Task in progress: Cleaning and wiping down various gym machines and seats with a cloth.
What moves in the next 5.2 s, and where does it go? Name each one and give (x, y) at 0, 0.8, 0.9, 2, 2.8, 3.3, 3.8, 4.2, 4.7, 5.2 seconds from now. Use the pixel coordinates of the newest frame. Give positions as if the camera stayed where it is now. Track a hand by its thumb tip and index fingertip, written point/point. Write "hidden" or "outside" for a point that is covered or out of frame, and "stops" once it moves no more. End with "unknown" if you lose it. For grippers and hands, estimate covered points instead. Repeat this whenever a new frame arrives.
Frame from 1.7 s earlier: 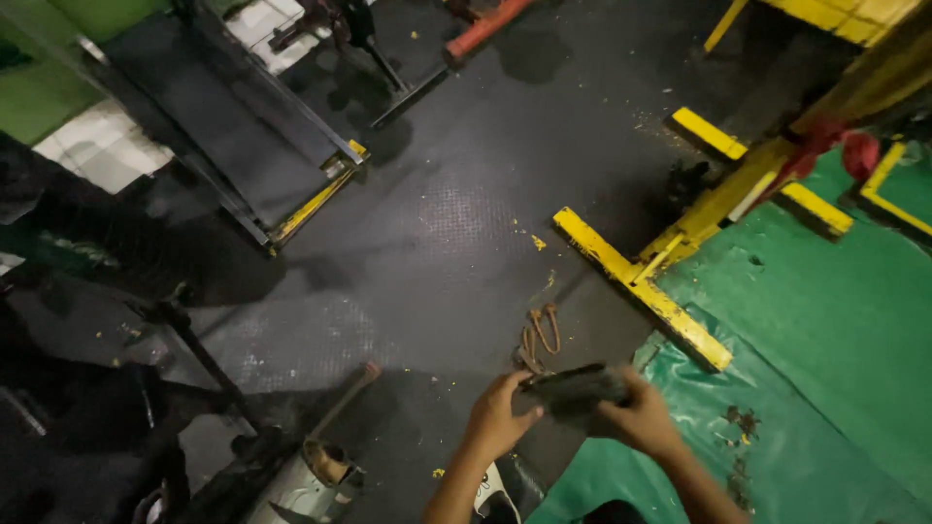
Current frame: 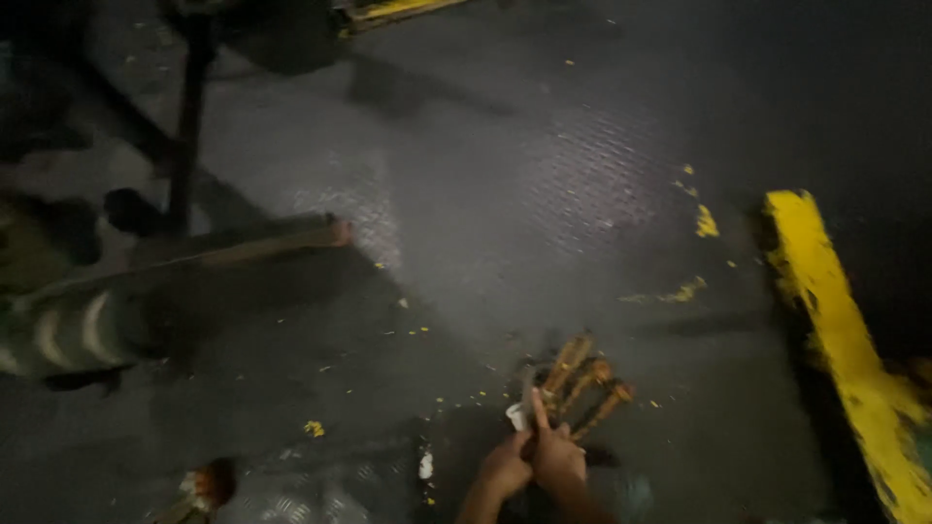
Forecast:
dark grey cloth: hidden (540, 479) (564, 498) (575, 473) hidden hidden outside (157, 334) (110, 358) (159, 407)
knotted orange rope: (600, 400) (501, 386) (488, 410) (665, 406) (483, 383) (256, 355) outside outside outside outside
knotted orange rope: (568, 373) (500, 400) (492, 424) (654, 414) (481, 402) (271, 387) hidden hidden hidden hidden
brown strap with white buckle: (521, 408) (475, 461) (477, 476) (602, 434) (437, 480) outside outside outside outside outside
rope with reddish-orange knob: (207, 488) (333, 521) outside (534, 432) outside outside outside outside outside outside
left hand: (530, 461)/(528, 429) (360, 512)/(352, 490) outside/(371, 519) (521, 470)/(515, 437) outside outside outside outside outside outside
right hand: (557, 434)/(540, 402) (508, 488)/(516, 434) (509, 514)/(512, 458) (586, 455)/(626, 442) unknown

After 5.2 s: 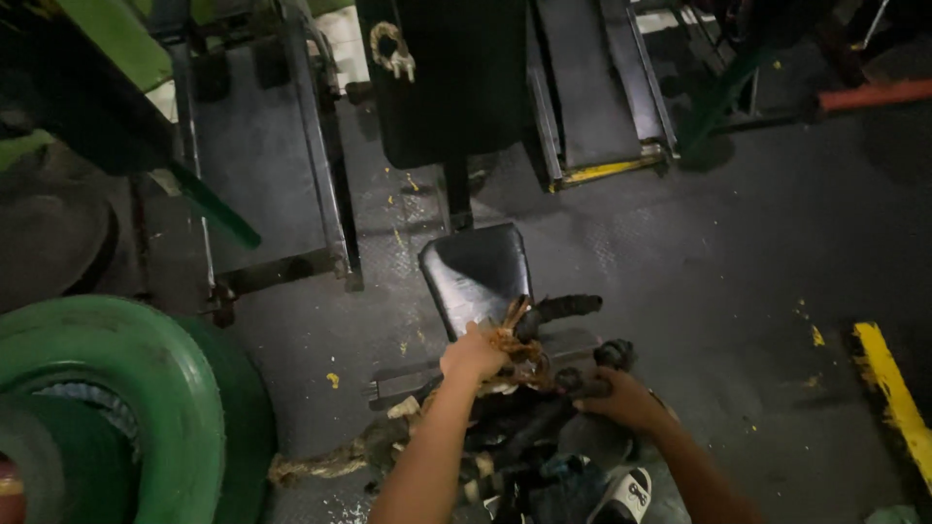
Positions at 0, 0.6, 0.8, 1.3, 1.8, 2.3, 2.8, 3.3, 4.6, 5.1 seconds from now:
dark grey cloth: (594, 429) (599, 442) (597, 438) (625, 419) outside outside outside outside outside outside
rope with reddish-orange knob: (499, 342) (528, 361) (522, 353) (510, 385) (510, 385) hidden hidden hidden hidden hidden
left hand: (507, 353)/(469, 327) (517, 378)/(523, 350) (534, 406)/(540, 367) (599, 421)/(582, 381) outside/(893, 520) outside outside outside outside outside
right hand: (579, 406)/(598, 372) (588, 414)/(600, 383) (580, 417)/(591, 383) (614, 424)/(624, 397) outside outside outside outside outside outside

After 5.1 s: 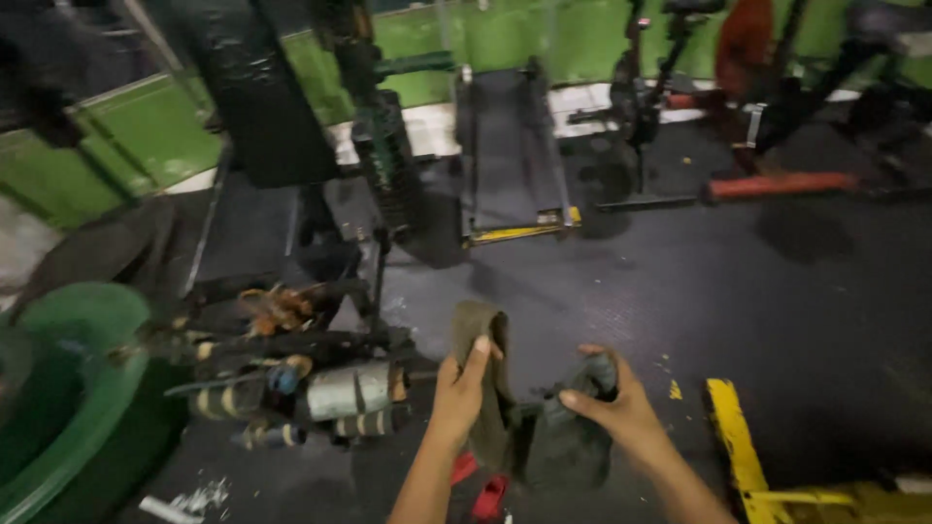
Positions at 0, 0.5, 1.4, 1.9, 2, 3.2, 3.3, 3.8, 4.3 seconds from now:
dark grey cloth: (568, 429) (715, 488) outside outside (901, 429) (819, 506) (873, 518) outside (870, 428)
wide olive strap loop: (481, 364) (703, 371) outside (793, 341) (788, 337) (849, 382) (914, 396) outside hidden
red strap: (484, 488) (641, 447) outside (906, 516) (902, 515) (837, 485) (842, 380) outside hidden
left hand: (486, 342)/(499, 358) (725, 386)/(694, 410) outside (847, 310)/(877, 301) (833, 316)/(867, 306) (907, 336)/outside outside outside (870, 439)/(848, 378)
right hand: (560, 395)/(576, 353) (686, 456)/(695, 411) outside outside (877, 432)/outside (816, 483)/(789, 408) outside/(824, 438) outside (850, 433)/(865, 391)

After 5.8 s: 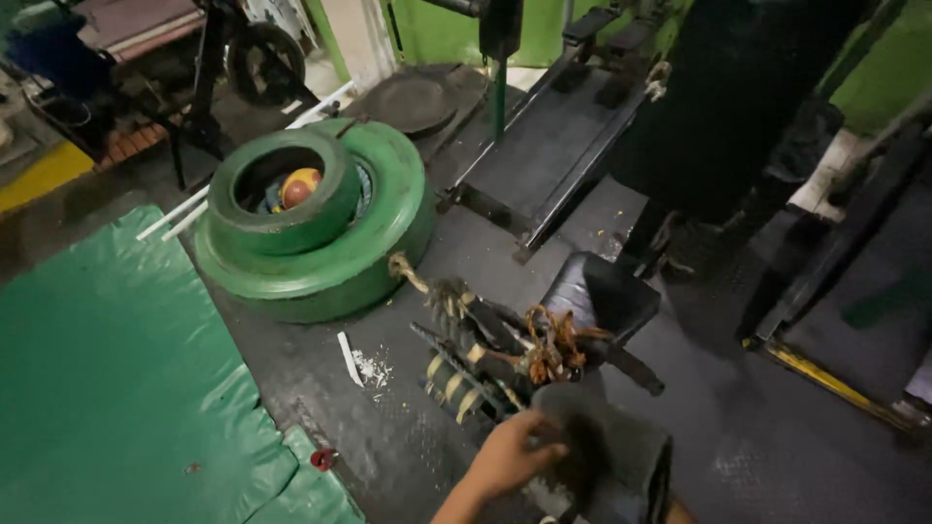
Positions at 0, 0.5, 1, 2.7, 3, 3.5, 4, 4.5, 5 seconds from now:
dark grey cloth: hidden hidden (479, 431) outside outside outside outside outside outside
knotted orange rope: (553, 338) (553, 338) (553, 338) hidden outside outside outside outside outside
left hand: (559, 452)/(558, 431) (493, 341)/(494, 326) (479, 387)/(504, 359) outside outside outside outside outside outside

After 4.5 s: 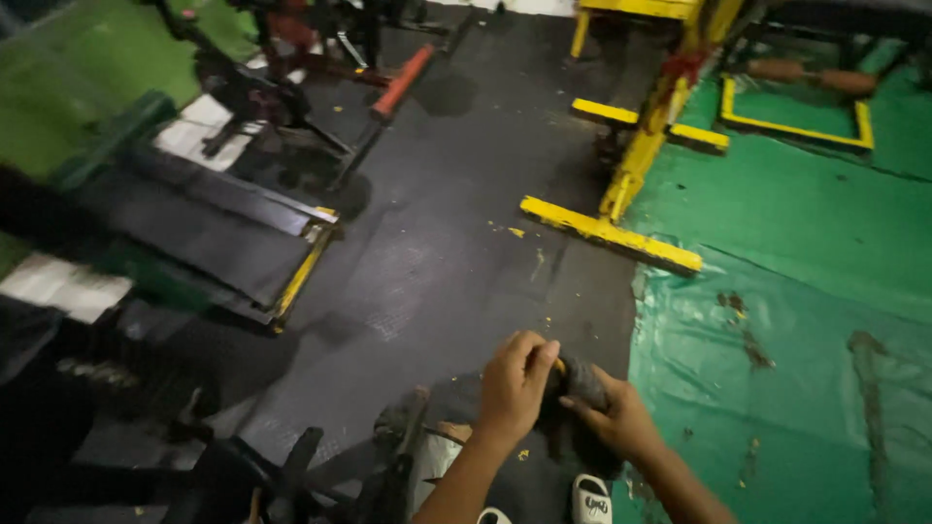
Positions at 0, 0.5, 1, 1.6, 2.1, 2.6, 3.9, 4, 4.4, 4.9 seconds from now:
dark grey cloth: (580, 400) (612, 336) (675, 316) (746, 320) (724, 214) (770, 121) (719, 127) (716, 127) (636, 182) (539, 213)
knotted orange rope: (559, 365) (564, 374) (668, 300) (768, 255) (723, 154) (748, 63) (746, 14) (746, 14) hidden hidden
left hand: (557, 344)/(545, 352) (560, 337)/(555, 347) (681, 277)/(660, 289) (822, 177)/(799, 189) (761, 82)/(748, 98) outside (684, 28)/(678, 39) (677, 48)/(672, 60) (602, 169)/(589, 176) (489, 290)/(487, 290)
right hand: (566, 402)/(569, 377) (639, 379)/(635, 361) (688, 303)/(682, 303) (756, 313)/(754, 303) (727, 213)/(734, 193) (762, 126)/(770, 110) unknown

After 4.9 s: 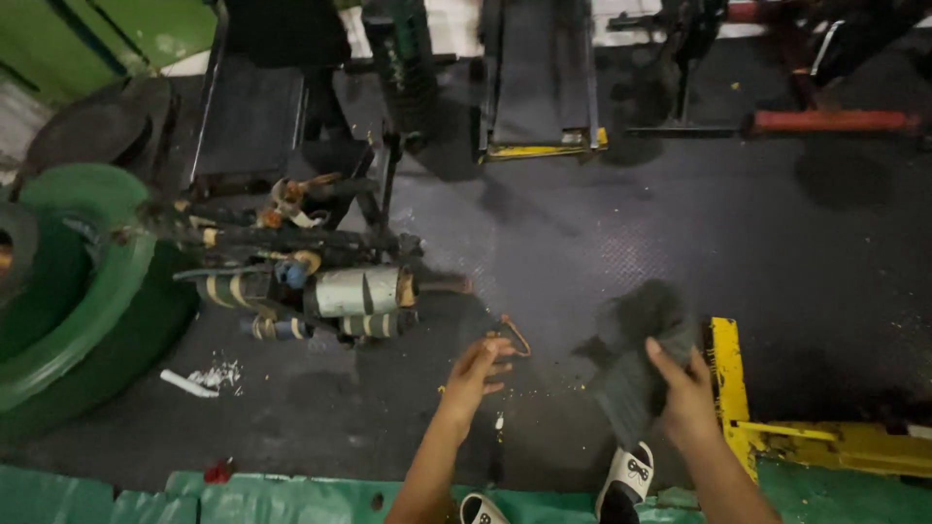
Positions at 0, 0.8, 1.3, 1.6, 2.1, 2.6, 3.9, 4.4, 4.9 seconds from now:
dark grey cloth: (638, 361) (568, 369) (524, 293) (527, 315) (670, 364) (834, 517) (735, 388) (460, 262) (404, 308)
knotted orange rope: (515, 336) (515, 336) (474, 306) (504, 323) (691, 328) outside hidden hidden hidden
left hand: (491, 344)/(507, 342) (497, 337)/(495, 332) (483, 333)/(480, 333) (505, 311)/(506, 308) (691, 299)/(697, 290) outside (756, 327)/(733, 314) (476, 267)/(454, 256) (385, 272)/(383, 270)
right hand: (649, 345)/(650, 332) (568, 348)/(578, 349) (517, 294)/(534, 295) (535, 307)/(549, 297) (677, 389)/(698, 339) outside/(922, 519) (810, 380)/(755, 363) (538, 278)/(528, 261) (428, 285)/(424, 282)

